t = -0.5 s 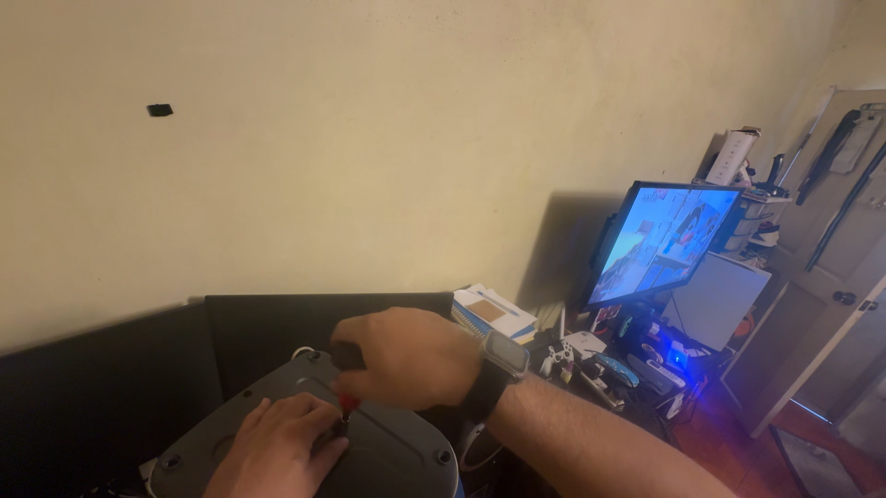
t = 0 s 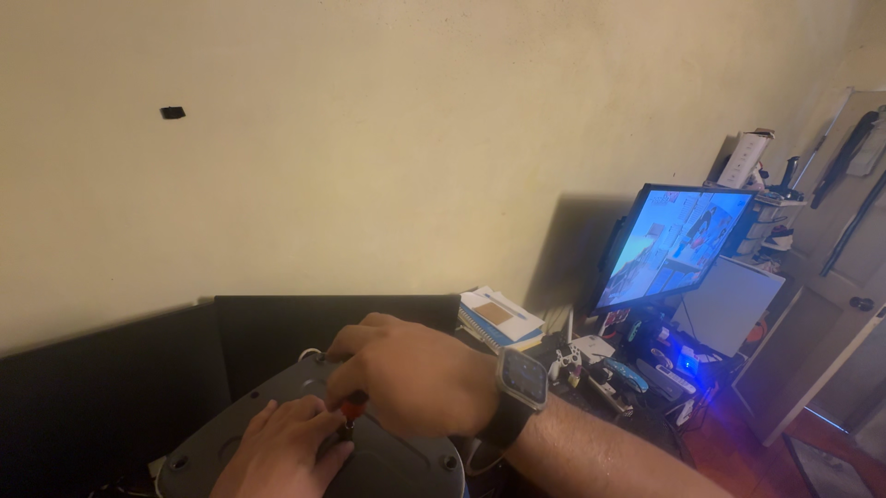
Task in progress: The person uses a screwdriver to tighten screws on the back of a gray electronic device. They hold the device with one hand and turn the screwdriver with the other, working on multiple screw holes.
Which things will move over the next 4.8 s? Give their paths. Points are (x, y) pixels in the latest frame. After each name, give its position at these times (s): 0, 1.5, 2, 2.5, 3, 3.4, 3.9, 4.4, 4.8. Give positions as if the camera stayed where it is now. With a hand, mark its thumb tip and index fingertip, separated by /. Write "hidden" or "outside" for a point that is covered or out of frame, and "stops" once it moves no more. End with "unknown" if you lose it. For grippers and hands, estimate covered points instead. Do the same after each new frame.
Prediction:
right hand: (375, 402)/(333, 401) (361, 400)/(328, 361) (363, 400)/(362, 368) (373, 389)/(342, 385) (366, 395)/(377, 363) (368, 399)/(361, 377) (367, 403)/(352, 387) (357, 396)/(361, 363) (379, 395)/(352, 374)

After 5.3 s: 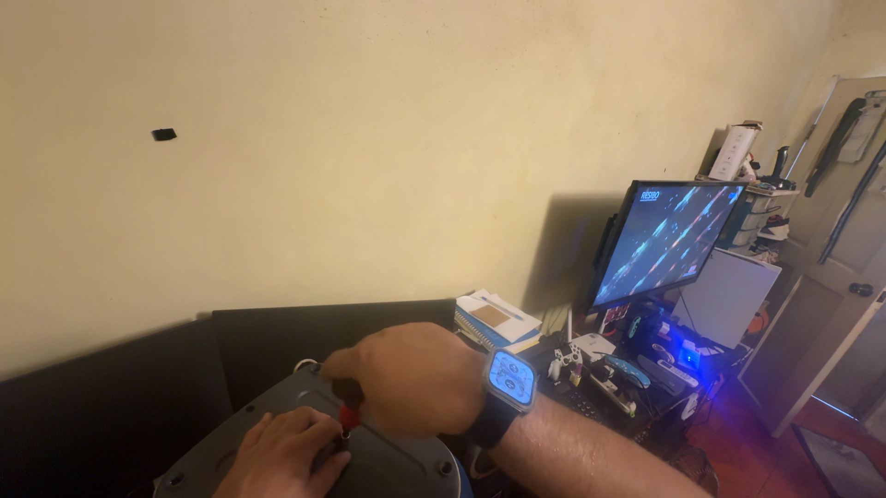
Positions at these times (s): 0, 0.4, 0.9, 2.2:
red and black screwdriver: (349, 405) (346, 404) (343, 402) (415, 338)
right hand: (362, 414)/(354, 396) (340, 410)/(361, 386) (351, 415)/(325, 366) (391, 361)/(392, 336)

